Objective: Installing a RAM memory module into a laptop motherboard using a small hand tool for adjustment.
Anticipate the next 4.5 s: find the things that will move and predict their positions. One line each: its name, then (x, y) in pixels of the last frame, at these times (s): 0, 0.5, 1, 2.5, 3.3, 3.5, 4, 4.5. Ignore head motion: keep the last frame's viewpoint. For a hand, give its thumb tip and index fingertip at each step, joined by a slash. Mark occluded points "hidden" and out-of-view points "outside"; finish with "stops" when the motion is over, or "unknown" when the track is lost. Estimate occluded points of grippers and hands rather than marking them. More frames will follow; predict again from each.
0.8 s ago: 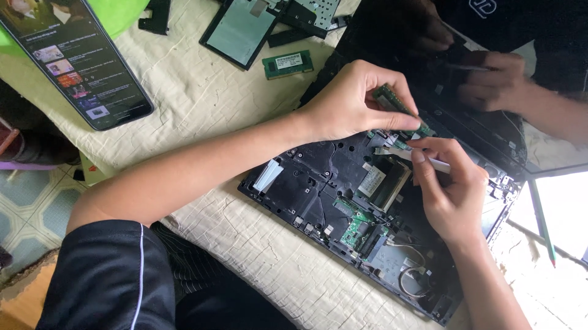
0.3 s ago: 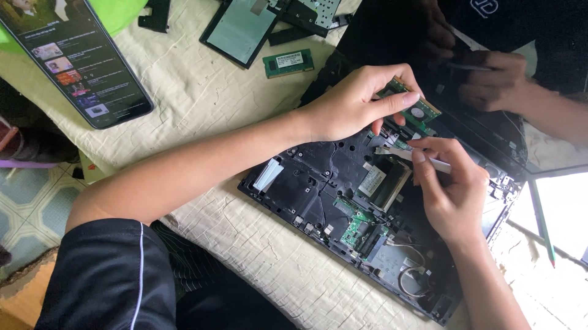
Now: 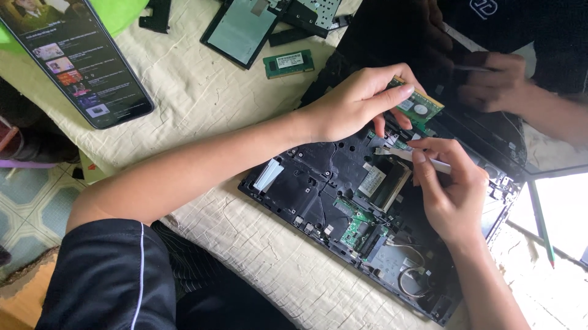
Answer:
green RAM module: (414, 103) (411, 110) (402, 113) (415, 105) (414, 108) (414, 107) (416, 109) (413, 112)
white pen-shaped tool: (428, 162) (427, 163) (427, 162) (434, 161) (436, 154) stops
left hand: (412, 91)/(419, 103) (413, 102)/(417, 90) (407, 127)/(401, 105) (415, 124)/(418, 119) (412, 138)/(421, 123) (410, 142)/(419, 125) (408, 141)/(424, 124) (407, 139)/(411, 128)
right hand: (417, 151)/(412, 148) (418, 152)/(414, 149) (417, 151)/(412, 147) (427, 148)/(418, 145) (438, 144)/(430, 141) stops

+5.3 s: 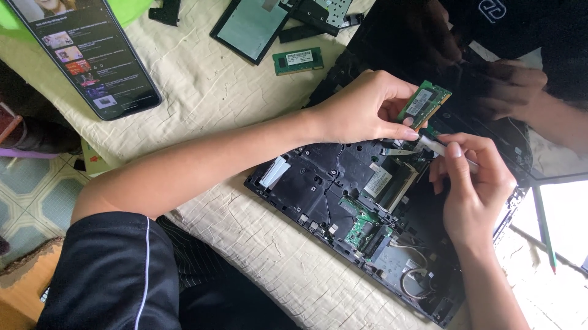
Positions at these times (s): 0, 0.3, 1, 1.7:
green RAM module: (424, 105) (424, 107) (424, 114) (420, 129)
white pen-shaped tool: (448, 154) (450, 154) (455, 151) (465, 152)
left hand: (420, 140)/(423, 129) (418, 141)/(419, 131) (416, 145)/(412, 138) (409, 152)/(404, 148)
right hand: (454, 142)/(443, 142) (455, 142)/(445, 142) (463, 141)/(452, 141) (480, 142)/(469, 141)

